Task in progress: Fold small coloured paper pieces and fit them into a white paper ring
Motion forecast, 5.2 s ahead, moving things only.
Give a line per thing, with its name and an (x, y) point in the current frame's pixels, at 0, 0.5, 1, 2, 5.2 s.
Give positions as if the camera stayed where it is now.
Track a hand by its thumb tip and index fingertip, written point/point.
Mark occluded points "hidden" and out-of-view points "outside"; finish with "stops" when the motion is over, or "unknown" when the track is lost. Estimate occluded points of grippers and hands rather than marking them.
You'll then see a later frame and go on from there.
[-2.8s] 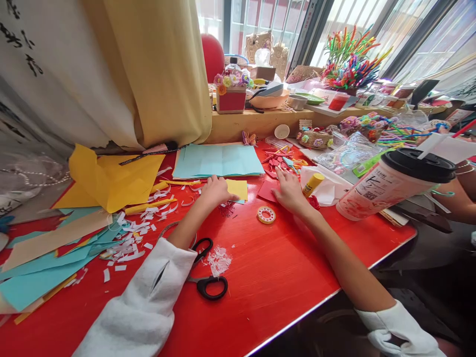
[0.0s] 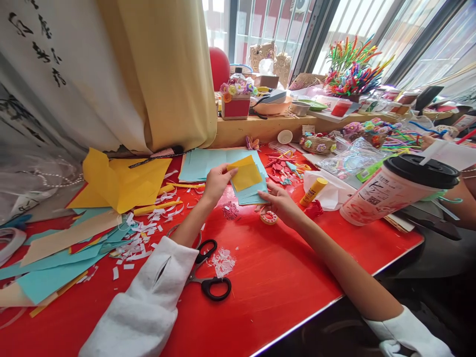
small yellow paper square: (245, 174) (235, 169) (245, 184) (240, 185) (236, 213)
stack of small blue paper squares: (253, 196) (253, 191) (258, 189) (258, 186) (247, 197)
single small blue paper square: hidden (243, 183) hidden hidden (233, 247)
left hand: (238, 168)/(239, 168) (229, 166)/(227, 166) (239, 178)/(237, 176) (236, 176)/(234, 176) (225, 208)/(229, 200)

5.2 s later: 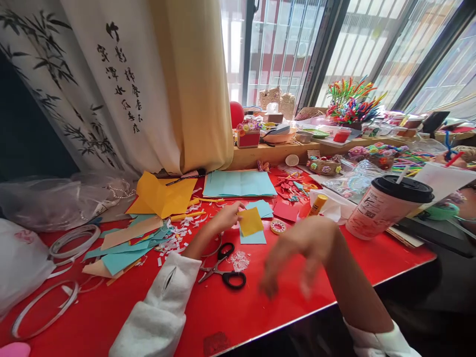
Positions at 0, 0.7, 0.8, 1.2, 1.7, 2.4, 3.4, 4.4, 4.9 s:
small yellow paper square: (251, 221) (220, 230) (222, 230) (225, 225) (230, 230) (232, 220) (229, 233) (227, 234) (225, 233)
left hand: (242, 217)/(245, 211) (215, 214)/(215, 207) (215, 215)/(213, 206) (216, 214)/(218, 210) (218, 212)/(223, 215) (234, 233)/(233, 214) (225, 223)/(225, 228) (223, 222)/(220, 229) (222, 221)/(218, 229)

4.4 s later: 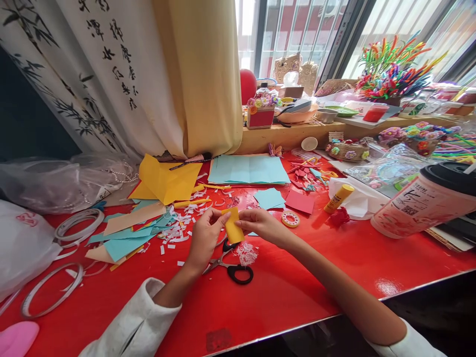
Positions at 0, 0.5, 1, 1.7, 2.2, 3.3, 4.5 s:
small yellow paper square: (234, 226) (231, 225) (226, 219) (235, 228) (238, 225) (249, 214) (242, 228)
left hand: (229, 213)/(225, 220) (228, 212)/(223, 219) (221, 208)/(218, 214) (232, 216)/(229, 220) (233, 215)/(232, 218) (238, 220)/(233, 230) (238, 221)/(237, 222)
right hand: (234, 223)/(237, 227) (242, 222)/(238, 224) (245, 215)/(245, 219) (237, 215)/(237, 219) (240, 211)/(237, 215) (251, 200)/(250, 204) (241, 207)/(242, 214)

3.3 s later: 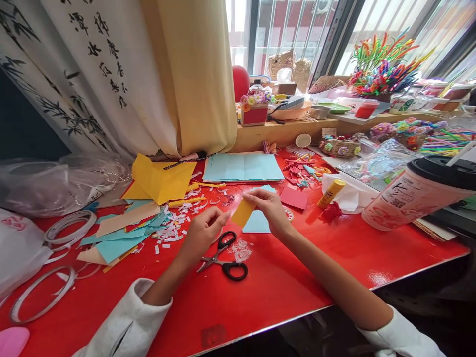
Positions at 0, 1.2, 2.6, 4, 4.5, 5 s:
small yellow paper square: (243, 211) (236, 225) (226, 211) (233, 216) (236, 224) (239, 228)
left hand: (231, 217)/(226, 228) (232, 218)/(231, 219) (226, 212)/(222, 222) (221, 212)/(221, 202) (228, 216)/(233, 211) (228, 216)/(232, 212)
right hand: (244, 197)/(244, 201) (234, 204)/(235, 212) (228, 219)/(236, 224) (238, 206)/(236, 206) (238, 206)/(236, 213) (235, 207)/(239, 218)

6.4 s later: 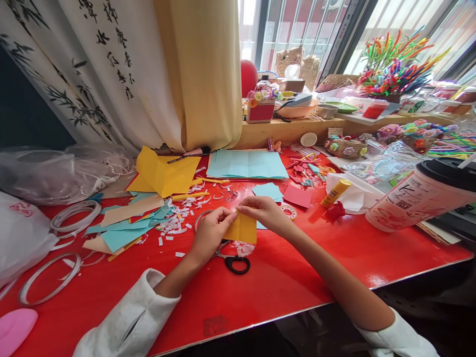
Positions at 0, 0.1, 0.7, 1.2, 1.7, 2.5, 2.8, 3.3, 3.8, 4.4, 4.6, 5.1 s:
small yellow paper square: (242, 227) (242, 228) (240, 229) (236, 219) (237, 227) (237, 228) stops
right hand: (238, 208)/(239, 214) (238, 208)/(239, 215) (237, 209)/(237, 215) (243, 197)/(236, 205) (235, 217)/(235, 226) (234, 223)/(240, 228) (232, 226)/(242, 231) (235, 217)/(241, 226) (235, 221)/(239, 226) (235, 221)/(238, 226) (235, 220)/(241, 227) (233, 223)/(239, 227)

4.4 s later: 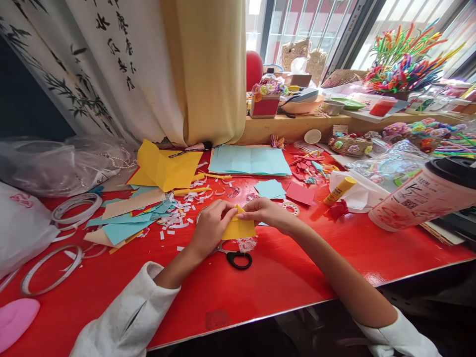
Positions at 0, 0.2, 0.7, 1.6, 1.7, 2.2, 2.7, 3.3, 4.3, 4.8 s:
left hand: (236, 209)/(236, 214) (235, 209)/(235, 213) (234, 205)/(236, 214) (238, 210)/(237, 218) (239, 211)/(237, 219) (234, 206)/(233, 214) (235, 204)/(234, 201) (234, 205)/(236, 196) (237, 205)/(239, 203) (236, 205)/(237, 202)
right hand: (238, 217)/(240, 222) (238, 215)/(243, 223) (236, 219)/(242, 223) (241, 226)/(236, 225) (238, 222)/(238, 227) (241, 228)/(230, 221) (241, 207)/(237, 208) (242, 205)/(233, 201) (242, 202)/(242, 205) (242, 198)/(242, 206)

